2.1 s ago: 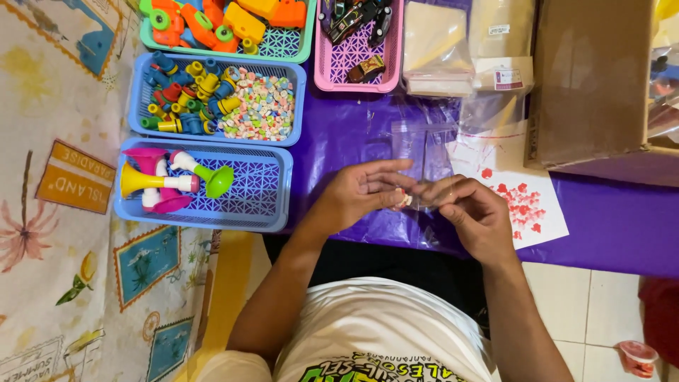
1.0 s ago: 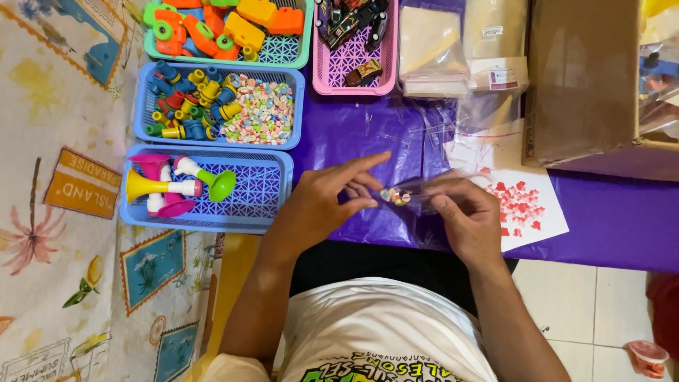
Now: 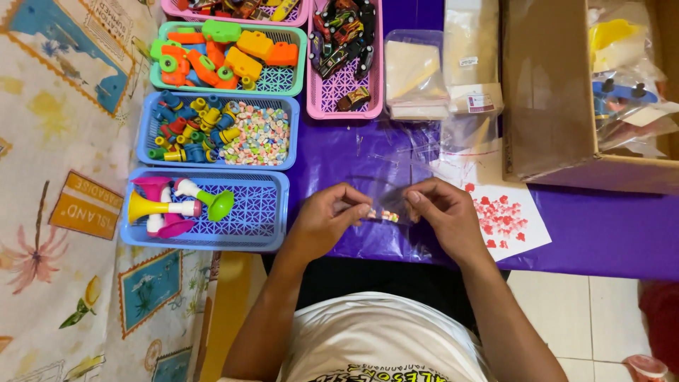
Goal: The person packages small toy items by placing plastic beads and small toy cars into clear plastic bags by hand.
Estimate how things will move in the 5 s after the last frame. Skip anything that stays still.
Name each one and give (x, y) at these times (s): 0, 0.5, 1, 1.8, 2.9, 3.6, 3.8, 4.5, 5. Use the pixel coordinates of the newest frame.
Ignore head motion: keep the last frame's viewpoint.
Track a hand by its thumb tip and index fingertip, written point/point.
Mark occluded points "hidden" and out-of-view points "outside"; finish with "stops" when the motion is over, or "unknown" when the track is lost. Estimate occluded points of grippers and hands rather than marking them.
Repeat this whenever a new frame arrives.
clear plastic bag with beads: (385, 204) (391, 199) (374, 214) (365, 208) (367, 207) (361, 214) (363, 215) (375, 193) (374, 190)
left hand: (366, 210)/(371, 201) (379, 210)/(375, 175) (361, 190)/(363, 183) (353, 187)/(354, 177) (354, 191)/(353, 181) (355, 197)/(355, 187) (356, 197)/(355, 186) (347, 181)/(340, 156) (353, 188)/(352, 161)
right hand: (411, 193)/(406, 194) (409, 196)/(404, 204) (407, 190)/(405, 195) (358, 182)/(350, 178) (371, 176)/(370, 175) (355, 185)/(353, 186) (362, 183)/(361, 179) (478, 143)/(486, 109) (396, 194)/(398, 185)

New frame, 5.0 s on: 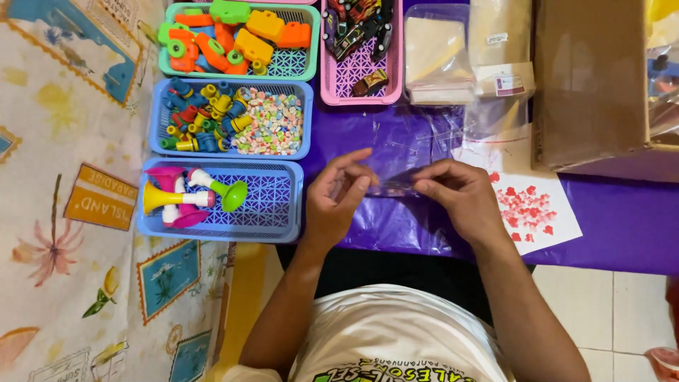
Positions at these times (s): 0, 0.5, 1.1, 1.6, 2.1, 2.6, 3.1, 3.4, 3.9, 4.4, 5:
clear plastic bag with beads: (392, 180) (398, 187) (397, 170) (394, 192) (393, 207) (395, 202) stops
left hand: (370, 179)/(369, 150) (397, 195)/(388, 148) (395, 186)/(376, 144) (378, 187)/(375, 168) (381, 190)/(382, 179) (376, 179)/(383, 171) (375, 171)/(378, 165) (371, 169)/(379, 170) (364, 172)/(377, 173) (361, 179)/(379, 174) (371, 194)/(390, 175)
right hand: (415, 184)/(417, 175) (423, 172)/(418, 178) (464, 145)/(475, 121) (403, 197)/(403, 192) (409, 191)/(411, 183) (420, 179)/(419, 169) (416, 175)/(413, 166) (419, 171)/(410, 169) (421, 173)/(411, 173) (421, 174)/(411, 174) (426, 195)/(408, 173)

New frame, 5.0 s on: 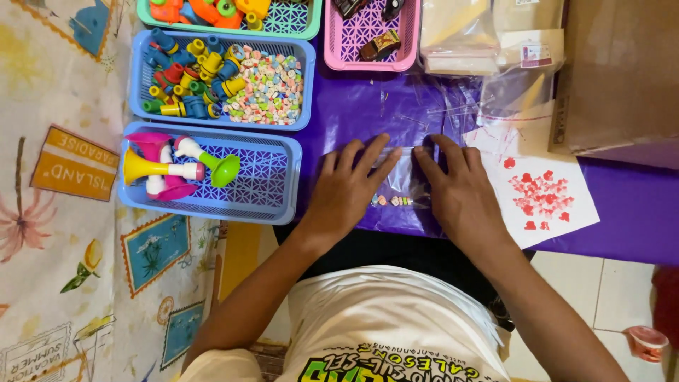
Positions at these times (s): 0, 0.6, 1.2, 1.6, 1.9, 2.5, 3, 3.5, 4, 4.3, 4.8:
left hand: (376, 172)/(399, 152) (357, 176)/(387, 148) (374, 193)/(388, 154) (365, 192)/(370, 156) (382, 162)/(381, 132) (408, 173)/(407, 140) (406, 169)/(387, 113) (398, 164)/(393, 124) (392, 159)/(389, 116) (390, 156)/(386, 112) (394, 160)/(387, 110)
right hand: (436, 175)/(418, 150) (456, 177)/(429, 156) (424, 177)/(398, 154) (438, 173)/(414, 151) (414, 156)/(415, 133) (408, 169)/(413, 153) (433, 166)/(429, 133) (439, 166)/(435, 140) (421, 171)/(437, 129) (432, 161)/(444, 132) (446, 165)/(456, 137)

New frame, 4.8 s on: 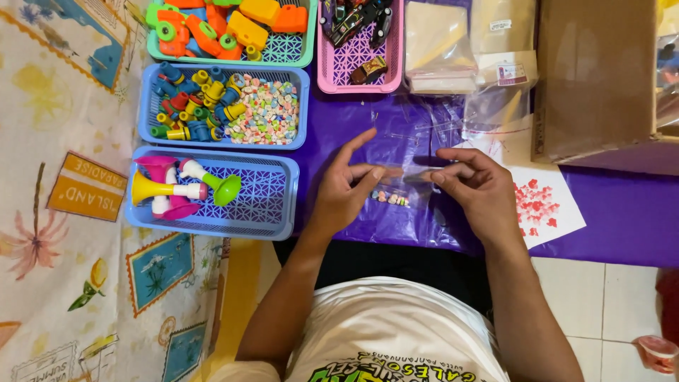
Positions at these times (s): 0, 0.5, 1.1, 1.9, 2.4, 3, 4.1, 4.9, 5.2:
clear plastic bag with beads: (401, 189) (403, 182) (425, 183) outside stops
empty clear plastic bag: hidden hidden hidden hidden hidden hidden (447, 64) (415, 182) (403, 175)
left hand: (383, 174)/(374, 128) (389, 167)/(365, 115) (409, 171)/(399, 120) (400, 168)/(397, 140) (376, 173)/(372, 139) (371, 182)/(370, 149) (396, 163)/(394, 135) (395, 186)/(394, 174) (391, 183)/(382, 162)
right hand: (433, 177)/(440, 151) (438, 176)/(445, 154) (438, 202)/(442, 192) outside (484, 93)/(476, 78) (443, 67)/(439, 63) (447, 64)/(450, 59) (433, 161)/(432, 162) (424, 173)/(442, 149)

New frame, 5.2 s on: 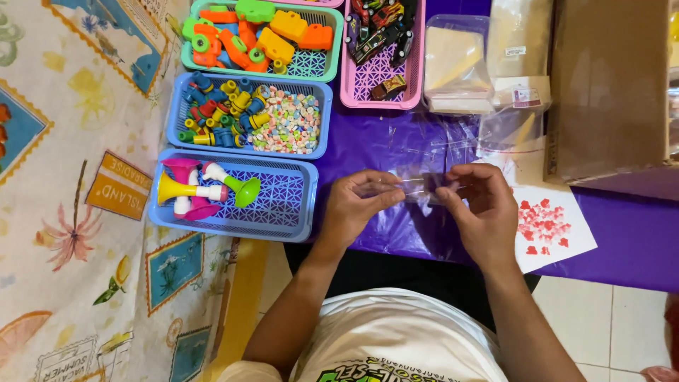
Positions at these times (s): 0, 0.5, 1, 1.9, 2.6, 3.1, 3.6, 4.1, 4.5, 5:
empty clear plastic bag: (418, 190) (410, 192) (401, 193) (387, 205) (397, 214) (399, 205) (384, 202) (395, 194) (387, 192) (391, 197)
left hand: (407, 197)/(398, 177) (413, 196)/(402, 171) (417, 196)/(407, 163) (397, 182)/(409, 151) (421, 205)/(426, 162) (406, 195)/(393, 142) (390, 186)/(385, 135) (404, 189)/(391, 141) (385, 182)/(394, 136) (390, 178)/(398, 138)
right hand: (439, 189)/(457, 168) (428, 210)/(433, 203) (430, 209)/(417, 195) (402, 231)/(385, 208) (401, 236)/(391, 204) (392, 239)/(383, 195) (386, 238)/(380, 197) (389, 241)/(386, 194) (391, 241)/(378, 199) (380, 241)/(389, 187)

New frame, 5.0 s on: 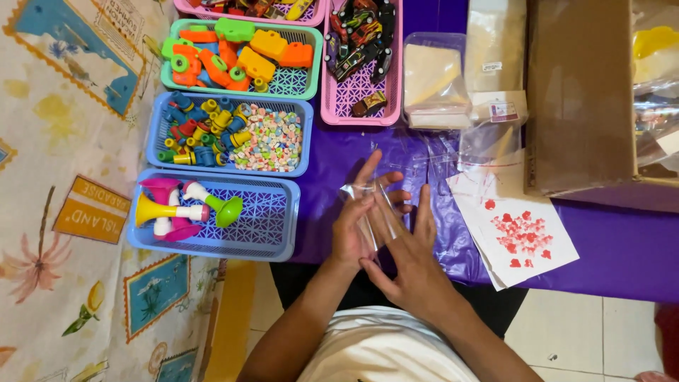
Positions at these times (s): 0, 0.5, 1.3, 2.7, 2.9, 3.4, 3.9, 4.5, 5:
empty clear plastic bag: (373, 214) (363, 211) (379, 205) (394, 198) (388, 201) (392, 205) (379, 213) (369, 214) (360, 214)
left hand: (371, 195)/(379, 154) (361, 191)/(372, 154) (366, 187)/(369, 151) (367, 194)/(369, 161) (371, 196)/(371, 162) (377, 201)/(372, 168) (375, 206)/(370, 166) (358, 251)/(386, 189) (349, 234)/(363, 193)
right hand: (363, 259)/(370, 204) (370, 250)/(363, 212) (378, 250)/(366, 216) (387, 242)/(381, 205) (387, 242)/(379, 208) (382, 248)/(371, 215) (385, 249)/(369, 220) (380, 252)/(362, 227) (381, 253)/(366, 229)

